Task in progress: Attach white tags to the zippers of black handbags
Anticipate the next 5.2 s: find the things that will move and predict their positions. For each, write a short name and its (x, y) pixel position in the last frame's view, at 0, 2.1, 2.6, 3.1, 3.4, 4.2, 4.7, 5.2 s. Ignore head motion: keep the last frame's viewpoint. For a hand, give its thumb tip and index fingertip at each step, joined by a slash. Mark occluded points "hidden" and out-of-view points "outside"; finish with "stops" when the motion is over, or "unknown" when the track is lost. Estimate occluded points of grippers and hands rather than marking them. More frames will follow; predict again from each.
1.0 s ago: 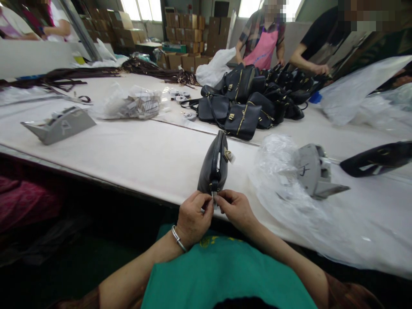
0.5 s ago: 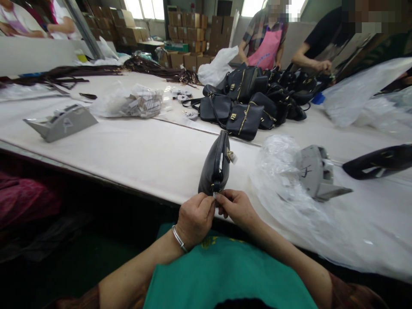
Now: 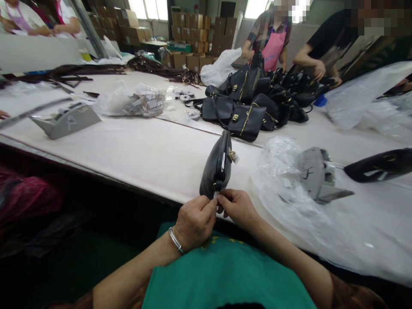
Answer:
left hand: (214, 211)/(219, 202) (217, 200)/(212, 196) unknown
right hand: (216, 197)/(216, 204) (351, 178)/(348, 183) (359, 186)/(357, 187) (344, 202)/(346, 206) (285, 203)/(285, 209) (217, 195)/(218, 198) (217, 194)/(220, 200) (221, 198)/(221, 203)

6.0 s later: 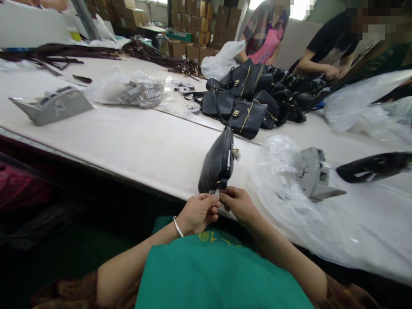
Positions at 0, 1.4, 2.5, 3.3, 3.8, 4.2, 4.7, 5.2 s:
left hand: (221, 193)/(217, 201) (220, 192)/(220, 195) (218, 197)/(215, 202) (220, 197)/(215, 203) (216, 201)/(212, 204) (218, 205)/(218, 201) (223, 212)/(227, 213) (226, 188)/(222, 196)

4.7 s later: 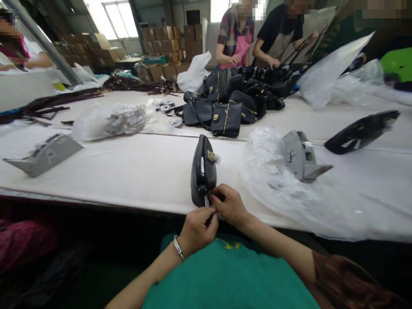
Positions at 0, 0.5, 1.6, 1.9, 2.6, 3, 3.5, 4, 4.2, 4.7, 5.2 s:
small black handbag with gold clasp: (204, 170) (204, 164) (198, 162) (201, 160) (199, 163) stops
white zipper tag: hidden hidden (283, 163) (233, 184) (199, 196) (194, 195) stops
left hand: (215, 216)/(220, 217) (211, 193)/(212, 201) (199, 190)/(199, 188) (201, 188)/(202, 189) (196, 192)/(197, 199) (194, 194)/(195, 200) (193, 193)/(195, 195) (192, 193)/(194, 193) (192, 193)/(195, 194) (194, 199)/(199, 193) (196, 190)/(201, 194)
right hand: (213, 196)/(213, 197) (210, 200)/(209, 201) (281, 163)/(282, 166) (232, 183)/(234, 186) (200, 191)/(198, 193) (197, 191)/(195, 194) stops

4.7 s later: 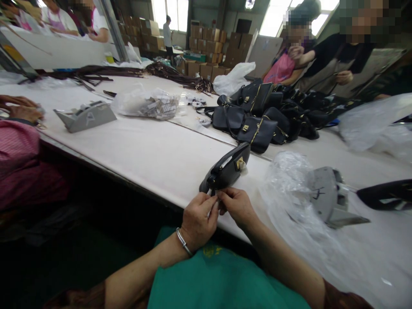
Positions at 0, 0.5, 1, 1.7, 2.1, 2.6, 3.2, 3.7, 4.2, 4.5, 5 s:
white zipper tag: (216, 198) (217, 198) (215, 198) (216, 192) (213, 190) (213, 191) (216, 194) (213, 196) (212, 196) (215, 197) (215, 195)
left hand: (216, 205)/(221, 199) (221, 196)/(221, 201) (219, 196)/(217, 200) (215, 196)/(216, 194) (214, 195)/(213, 192) (215, 194)/(214, 192) (219, 195)/(216, 196) (217, 194)/(217, 198) (217, 195)/(217, 199) (216, 196)/(215, 199) (216, 196)/(214, 196)
right hand: (217, 192)/(216, 199) (219, 194)/(216, 200) (221, 194)/(217, 198) (382, 207)/(376, 207) (361, 203)/(364, 208) (360, 224)/(361, 227) (236, 203)/(235, 210) (218, 193)/(216, 197) (216, 190)/(218, 196) (222, 196)/(217, 199) (222, 198)/(217, 197)

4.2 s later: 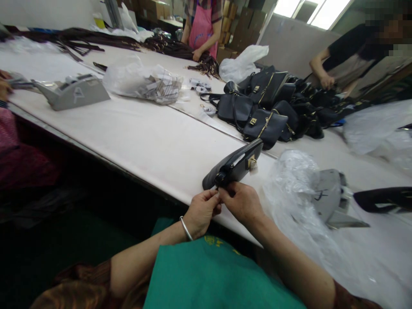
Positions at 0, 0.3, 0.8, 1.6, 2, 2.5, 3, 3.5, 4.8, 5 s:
white zipper tag: (218, 194) (222, 195) (222, 193) (224, 192) (222, 193) (221, 192) (223, 194) (223, 195) (221, 203) (221, 204)
left hand: (225, 195)/(224, 197) (224, 195)/(222, 198) (224, 195)/(221, 195) (224, 195)/(222, 196) (221, 195)/(222, 197) (222, 195)/(223, 198) (227, 195)/(225, 200) (222, 195)/(219, 194) (231, 201)/(231, 204) (223, 199)/(221, 202)
right hand: (223, 188)/(224, 194) (229, 194)/(224, 197) (230, 197)/(223, 195) (230, 193)/(225, 191) (226, 191)/(221, 192) (224, 191)/(222, 194) (225, 193)/(221, 197) (225, 192)/(224, 197) (224, 200)/(219, 198) (222, 198)/(219, 198)

